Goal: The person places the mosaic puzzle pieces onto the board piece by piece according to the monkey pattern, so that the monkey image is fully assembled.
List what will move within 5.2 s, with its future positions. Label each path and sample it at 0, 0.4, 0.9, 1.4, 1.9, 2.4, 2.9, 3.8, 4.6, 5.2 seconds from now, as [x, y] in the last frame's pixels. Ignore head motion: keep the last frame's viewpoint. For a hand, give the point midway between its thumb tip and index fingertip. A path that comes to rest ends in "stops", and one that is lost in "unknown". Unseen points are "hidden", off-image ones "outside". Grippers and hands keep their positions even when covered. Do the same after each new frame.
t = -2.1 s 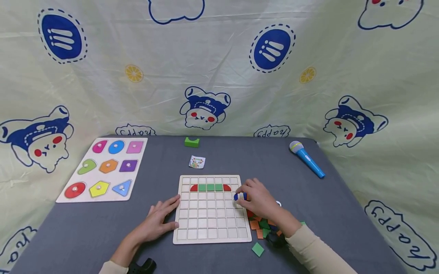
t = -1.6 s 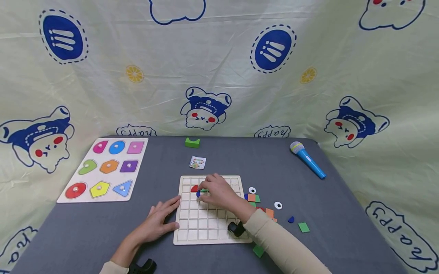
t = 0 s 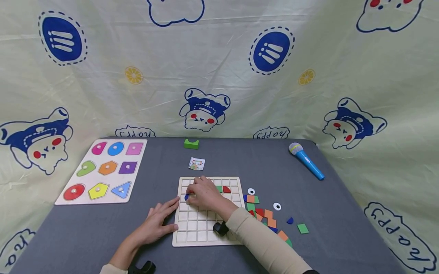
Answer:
orange square piece: [250, 199] [250, 199] [250, 199] [250, 199] [250, 199] [251, 199] [245, 196] [200, 197] [193, 196] [193, 197]
right hand: [195, 197] [198, 194] [229, 192] [259, 196] [261, 197] [260, 199] [255, 197] [211, 196] [204, 195] [204, 195]

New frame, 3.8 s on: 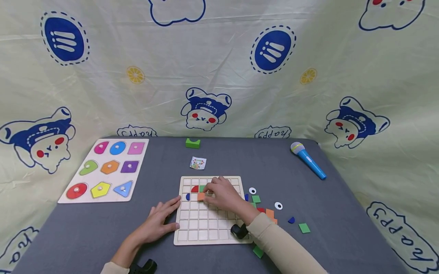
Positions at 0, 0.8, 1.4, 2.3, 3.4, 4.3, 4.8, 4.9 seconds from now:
round eye piece: [279, 205] [279, 205] [279, 205] [279, 205] [279, 205] [276, 205] [244, 200] [236, 198]
right hand: [212, 195] [205, 194] [206, 194] [246, 194] [284, 205] [282, 206] [250, 199] [242, 199]

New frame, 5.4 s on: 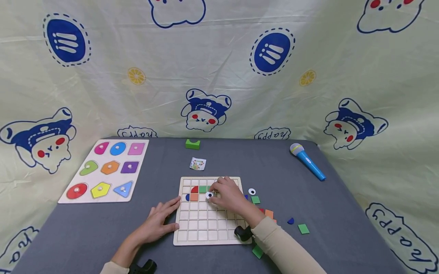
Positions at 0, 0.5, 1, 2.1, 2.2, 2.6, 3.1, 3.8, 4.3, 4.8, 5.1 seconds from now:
round eye piece: [252, 192] [252, 192] [252, 192] [252, 192] [252, 192] [252, 192] [252, 192] [251, 191] [252, 191] [249, 190] [239, 192]
right hand: [218, 195] [211, 196] [211, 196] [215, 195] [218, 195] [243, 191] [262, 187] [260, 190] [258, 191] [255, 190] [246, 193]

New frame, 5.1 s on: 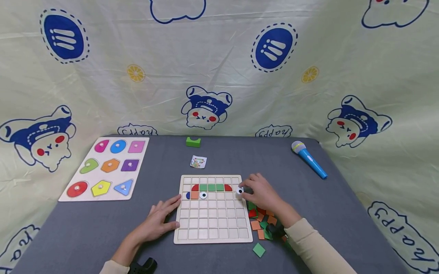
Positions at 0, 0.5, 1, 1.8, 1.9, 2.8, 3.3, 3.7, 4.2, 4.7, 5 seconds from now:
round eye piece: [240, 190] [223, 194] stops
orange square piece: [284, 238] [284, 238] [284, 238] [284, 238] [284, 238] [284, 238] [283, 234] [285, 232] [281, 229] [255, 215] [241, 205]
right hand: [247, 192] [231, 193] [228, 194] [231, 192] [234, 190] [279, 215] [286, 232] [291, 233] [288, 231] [263, 215] [250, 205]

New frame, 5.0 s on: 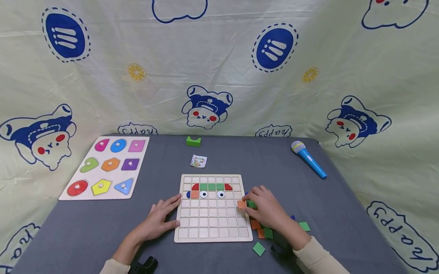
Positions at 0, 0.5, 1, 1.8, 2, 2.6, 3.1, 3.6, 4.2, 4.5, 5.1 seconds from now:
orange square piece: [241, 205] [230, 194] stops
blue semicircle piece: [293, 218] [293, 218] [293, 218] [293, 218] [293, 218] [292, 219] [292, 219] [291, 220] [286, 217] [271, 212] [245, 199]
right hand: [251, 204] [239, 193] [239, 193] [239, 193] [245, 193] [284, 212] [298, 222] [297, 222] [290, 219] [274, 212] [250, 199]

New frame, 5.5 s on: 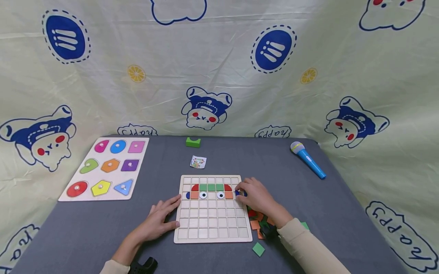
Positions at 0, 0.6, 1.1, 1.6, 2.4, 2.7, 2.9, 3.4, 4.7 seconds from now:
red quarter-circle piece: [261, 210] [261, 210] [261, 210] [261, 210] [261, 210] [261, 210] [261, 210] [261, 210] [209, 206]
right hand: [243, 193] [241, 194] [241, 195] [246, 192] [269, 207] [270, 210] [269, 210] [269, 211] [220, 204]

